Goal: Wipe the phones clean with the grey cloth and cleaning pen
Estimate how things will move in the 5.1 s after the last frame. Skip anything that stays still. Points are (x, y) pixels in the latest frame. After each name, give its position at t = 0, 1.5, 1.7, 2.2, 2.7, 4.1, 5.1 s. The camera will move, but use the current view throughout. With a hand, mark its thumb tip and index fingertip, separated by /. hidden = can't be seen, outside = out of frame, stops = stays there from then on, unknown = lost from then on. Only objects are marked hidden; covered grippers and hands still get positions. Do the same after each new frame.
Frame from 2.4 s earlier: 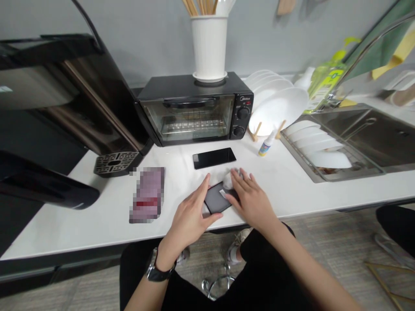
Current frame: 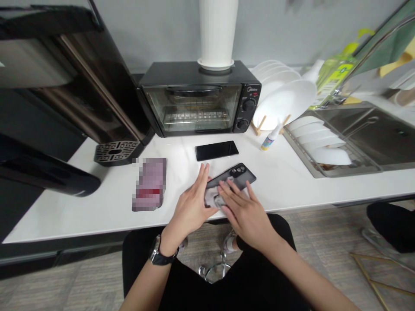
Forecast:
phone in dark translucent case: (230, 182) (228, 185) (228, 186) (236, 191) (236, 187) (226, 183) (227, 186)
small grey cloth: (216, 196) (247, 171) (238, 185) (251, 180) (219, 181) (250, 172) (235, 186)
left hand: (212, 203)/(206, 165) (217, 203)/(211, 166) (217, 204)/(210, 167) (209, 195)/(212, 187) (212, 202)/(211, 169) (216, 203)/(205, 166) (217, 203)/(208, 167)
right hand: (224, 209)/(216, 189) (244, 182)/(236, 167) (246, 188)/(238, 172) (258, 175)/(256, 171) (218, 202)/(210, 185) (234, 204)/(227, 181) (233, 196)/(232, 176)

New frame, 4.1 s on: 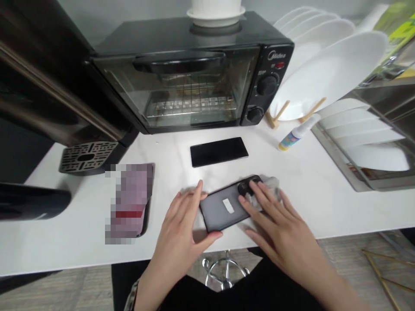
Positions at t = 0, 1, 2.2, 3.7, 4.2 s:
phone in dark translucent case: (232, 204) (235, 215) (243, 211) (246, 215) (239, 214)
small grey cloth: (267, 189) (244, 207) (210, 194) (215, 193) (235, 199)
left hand: (219, 228)/(202, 182) (219, 229)/(206, 185) (212, 221)/(205, 182) (224, 230)/(212, 185) (222, 231)/(213, 187)
right hand: (243, 232)/(233, 202) (241, 220)/(240, 192) (213, 230)/(212, 195) (236, 216)/(231, 187) (251, 205)/(240, 182)

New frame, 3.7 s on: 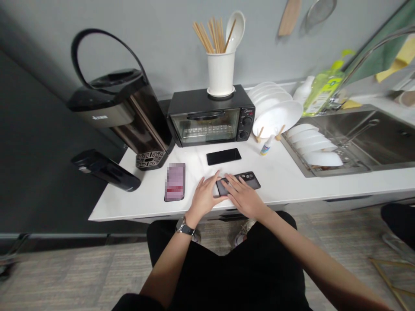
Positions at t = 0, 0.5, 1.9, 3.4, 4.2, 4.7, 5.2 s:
phone in dark translucent case: (238, 183) (234, 184) (235, 166) (230, 153) stops
grey phone with barcode sticker: (224, 156) (224, 156) (219, 153) (236, 184) stops
small grey cloth: (222, 176) (234, 180) (249, 166) (239, 185) (246, 180) (219, 187) (235, 173)
left hand: (228, 197)/(221, 170) (227, 198)/(221, 172) (210, 163)/(210, 160) (226, 200)/(217, 171) (226, 199)/(219, 171) (220, 197)/(218, 173) (223, 198)/(219, 172)
right hand: (234, 188)/(231, 173) (242, 182)/(236, 171) (243, 170)/(237, 167) (238, 203)/(231, 188) (247, 195)/(244, 179) (221, 203)/(219, 188) (232, 184)/(230, 173)

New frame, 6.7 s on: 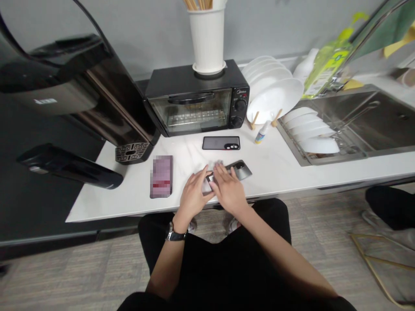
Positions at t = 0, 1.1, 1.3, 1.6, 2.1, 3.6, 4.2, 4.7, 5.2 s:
small grey cloth: (219, 165) (231, 175) (245, 161) (213, 176) (231, 163) (219, 168) (218, 166) (236, 167) (219, 181)
right hand: (213, 181)/(215, 167) (227, 192)/(225, 175) (236, 175)/(238, 160) (206, 194)/(207, 177) (218, 180)/(221, 164) (208, 183)/(208, 167) (216, 180)/(218, 162) (236, 180)/(241, 162) (222, 199)/(222, 180)

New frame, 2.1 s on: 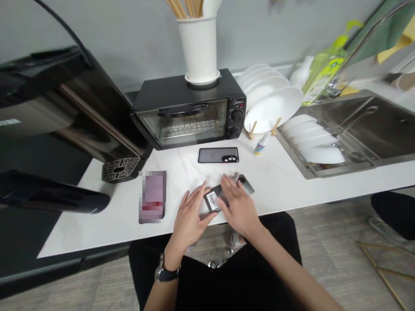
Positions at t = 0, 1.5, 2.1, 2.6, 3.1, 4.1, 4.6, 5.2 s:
small grey cloth: (230, 180) (217, 186) (216, 183) (236, 183) (217, 201) (241, 180) (214, 200) (211, 201)
left hand: (210, 210)/(206, 182) (201, 211)/(204, 183) (205, 212)/(206, 185) (210, 210)/(206, 184) (212, 212)/(206, 184) stops
right hand: (217, 200)/(220, 180) (206, 204)/(205, 185) (215, 199)/(216, 179) (237, 199)/(241, 178) (222, 223)/(221, 200) (237, 197)/(244, 178) (218, 221)/(218, 199) (213, 224)/(212, 202)

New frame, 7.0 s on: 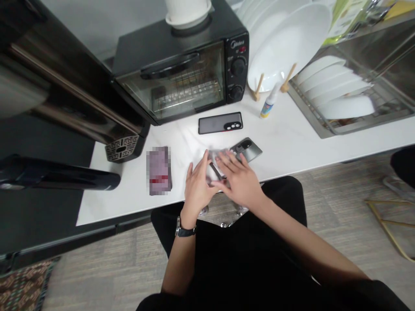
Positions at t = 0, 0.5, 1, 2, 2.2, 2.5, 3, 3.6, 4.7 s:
grey phone with barcode sticker: (238, 155) (231, 161) (233, 158) stops
small grey cloth: (217, 161) (233, 145) (247, 144) (215, 173) (244, 152) (217, 162) (228, 148) (227, 148) (231, 145)
right hand: (214, 182)/(217, 158) (228, 167)/(234, 144) (240, 167)/(244, 146) (218, 194)/(217, 170) (242, 171)/(243, 150) (211, 184)/(211, 161) (223, 168)/(227, 148) (219, 173)/(224, 151) (220, 164)/(227, 147)

